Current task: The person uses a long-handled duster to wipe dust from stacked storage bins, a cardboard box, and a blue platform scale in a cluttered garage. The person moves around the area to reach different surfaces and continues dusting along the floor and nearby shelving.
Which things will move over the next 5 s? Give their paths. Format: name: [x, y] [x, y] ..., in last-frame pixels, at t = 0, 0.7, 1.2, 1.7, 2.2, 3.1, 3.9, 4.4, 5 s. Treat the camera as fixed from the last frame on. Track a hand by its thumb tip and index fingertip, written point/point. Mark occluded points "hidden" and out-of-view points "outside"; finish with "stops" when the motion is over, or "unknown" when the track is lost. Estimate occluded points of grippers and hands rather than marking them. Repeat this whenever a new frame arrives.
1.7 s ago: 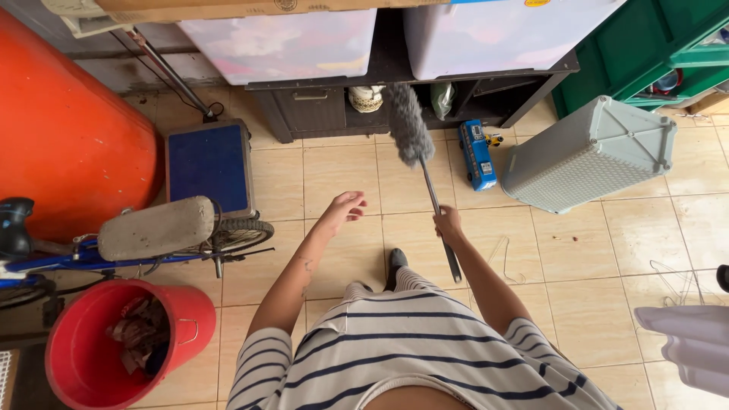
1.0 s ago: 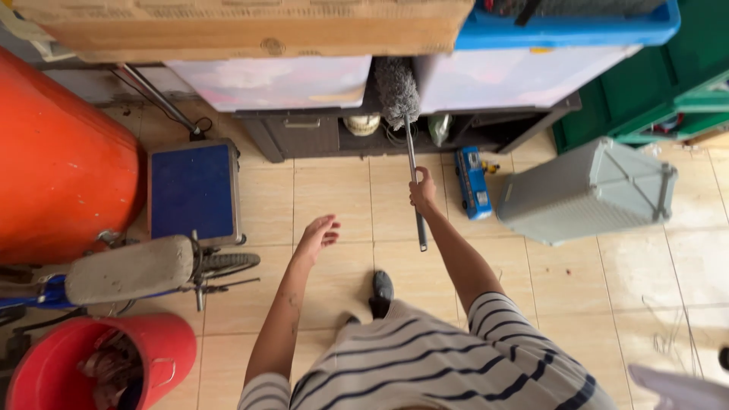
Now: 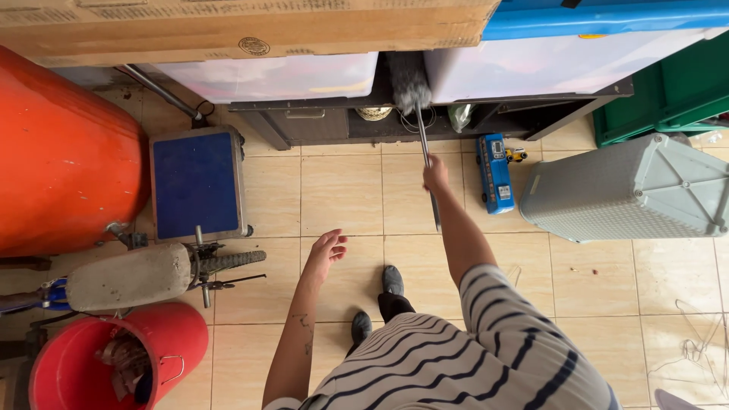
gray fluffy long-handled duster: [417, 107] [412, 210] [407, 161] [397, 119] [395, 107] [386, 193] [397, 190] [393, 169] [386, 163]
left hand: [337, 233]/[341, 228] [331, 249]/[336, 242] [317, 263]/[321, 256] [311, 259]/[316, 252] [307, 256]/[312, 249] [314, 270]/[319, 262] [296, 278]/[301, 269] stops
right hand: [426, 166]/[426, 154] [437, 299]/[436, 281] [423, 254]/[427, 233] [408, 170]/[409, 156] [401, 137]/[403, 126] [416, 272]/[415, 258] [465, 261]/[457, 247] [456, 229]/[448, 214] [467, 222]/[453, 207]

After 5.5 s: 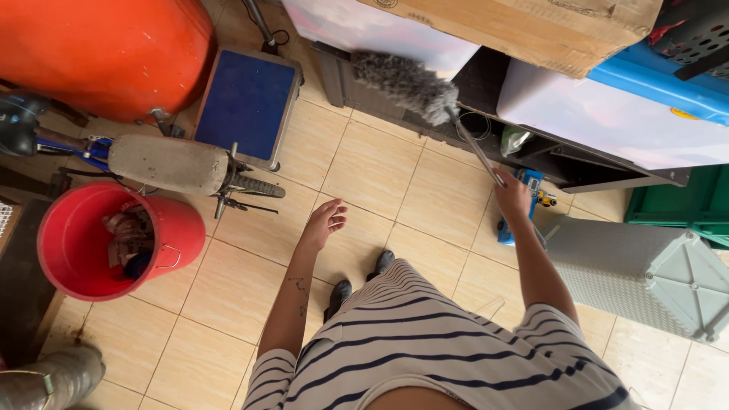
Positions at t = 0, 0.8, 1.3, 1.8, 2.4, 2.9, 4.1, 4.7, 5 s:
gray fluffy long-handled duster: [444, 108] [401, 97] [487, 162] [503, 202] [488, 167] [492, 130] [474, 134] [451, 206] [419, 243]
left hand: [336, 203]/[341, 198] [331, 201]/[336, 196] [357, 200]/[361, 196] [378, 211]/[380, 202] [360, 218]/[363, 211] [349, 217]/[354, 211] [343, 224]/[347, 219] [329, 231]/[333, 224] [307, 243]/[311, 234]
right hand: [495, 184]/[492, 167] [451, 160]/[451, 144] [518, 243]/[521, 228] [510, 289]/[517, 274] [479, 239]/[484, 228] [484, 192]/[490, 182] [466, 201]/[471, 191] [451, 287]/[455, 276] [432, 297]/[435, 287]

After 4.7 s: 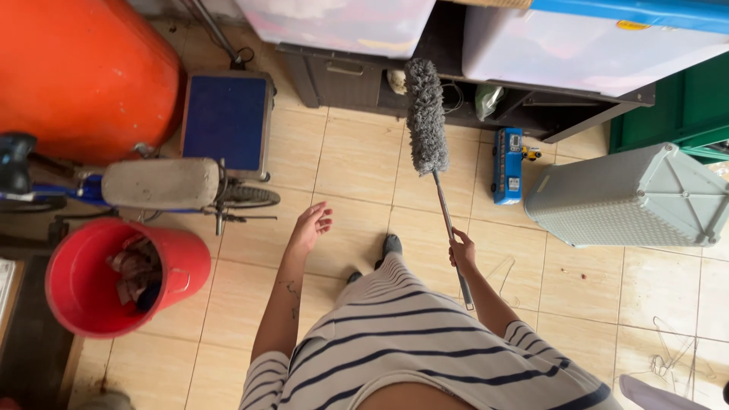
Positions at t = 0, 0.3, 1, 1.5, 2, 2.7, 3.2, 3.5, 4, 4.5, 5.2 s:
gray fluffy long-handled duster: [432, 163] [412, 208] [277, 135] [295, 190] [295, 153] [232, 99] [268, 105] [272, 100] [272, 83] [221, 145] [208, 66]
left hand: [323, 204]/[326, 199] [306, 219]/[307, 213] [219, 260]/[233, 263] [219, 270]/[218, 260] [232, 259]/[230, 249] [239, 265]/[237, 257] [222, 243]/[222, 237] [196, 225]/[197, 218] [186, 204]/[185, 200] [186, 194]/[187, 189] [190, 205]/[190, 200]
right hand: [451, 238]/[452, 228] [437, 256]/[437, 246] [342, 210]/[341, 194] [351, 210]/[350, 203] [352, 173]/[352, 166] [315, 127]/[310, 120] [322, 130]/[322, 122] [316, 127]/[318, 121] [307, 114]/[309, 110] [279, 139]/[278, 138] [255, 88]/[254, 86]

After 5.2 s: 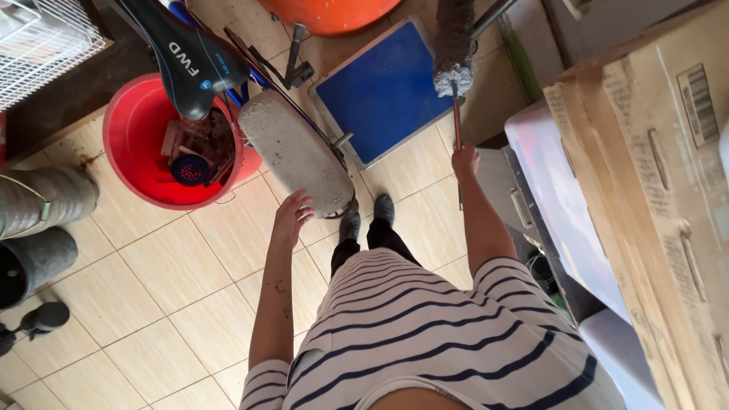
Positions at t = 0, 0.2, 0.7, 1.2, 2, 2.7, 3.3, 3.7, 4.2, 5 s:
gray fluffy long-handled duster: [453, 83] [425, 95] [372, 152] [454, 90] [410, 121] [384, 147] [443, 113] [377, 140] [419, 115] [371, 146]
left hand: [300, 198]/[304, 189] [299, 206]/[302, 196] [302, 201]/[305, 192] [299, 204]/[303, 195] stops
right hand: [456, 148]/[459, 141] [439, 150]/[439, 145] [438, 193]/[434, 185] [461, 152]/[462, 148] [449, 181]/[448, 175] [427, 197]/[425, 189] [448, 176]/[451, 168] [415, 186]/[414, 179] [451, 182]/[450, 172] [421, 195]/[416, 184]

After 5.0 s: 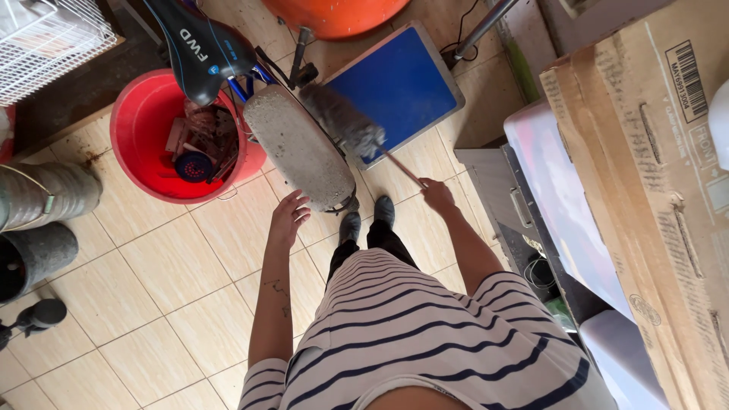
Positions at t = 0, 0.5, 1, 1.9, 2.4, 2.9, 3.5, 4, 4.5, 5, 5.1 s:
gray fluffy long-handled duster: [370, 141] [444, 130] [363, 137] [476, 151] [396, 159] [460, 147] [420, 132] [448, 85] [376, 124] [460, 99] [461, 101]
left hand: [295, 199]/[300, 189] [297, 199]/[302, 189] [296, 197]/[302, 188] [306, 194]/[312, 185] [314, 188]/[320, 179] [311, 191]/[317, 183] [313, 189]/[320, 181] [312, 197]/[318, 188] [317, 196]/[321, 186] [318, 205]/[323, 196] [320, 206]/[324, 197]
right hand: [420, 191]/[415, 179] [445, 190]/[448, 184] [419, 181]/[415, 171] [465, 215]/[469, 210] [425, 217]/[426, 209] [451, 201]/[455, 197] [445, 184]/[444, 180] [454, 135]/[457, 135] [417, 177]/[415, 169] [470, 157]/[474, 149] [469, 157]/[472, 152]

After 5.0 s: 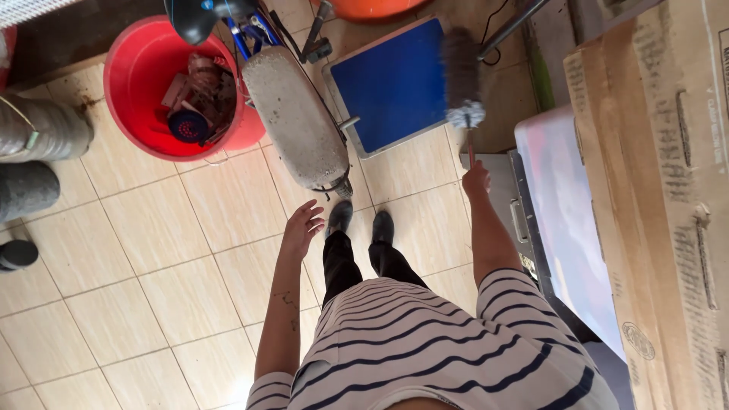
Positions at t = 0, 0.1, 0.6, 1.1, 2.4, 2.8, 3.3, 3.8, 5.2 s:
gray fluffy long-handled duster: [466, 113] [466, 114] [399, 138] [402, 106] [380, 176] [418, 165] [446, 159] [414, 178] [452, 152]
left hand: [309, 209]/[315, 200] [310, 210]/[316, 201] [313, 211]/[319, 201] [309, 214]/[314, 205] [317, 219]/[322, 209] [313, 220]/[319, 211] stops
right hand: [469, 173]/[474, 165] [468, 172]/[472, 167] [426, 203]/[427, 195] [434, 157]/[432, 147] [425, 228]/[423, 220] [457, 223]/[456, 214] [456, 221]/[455, 215] [448, 234]/[447, 228] [464, 204]/[464, 203]

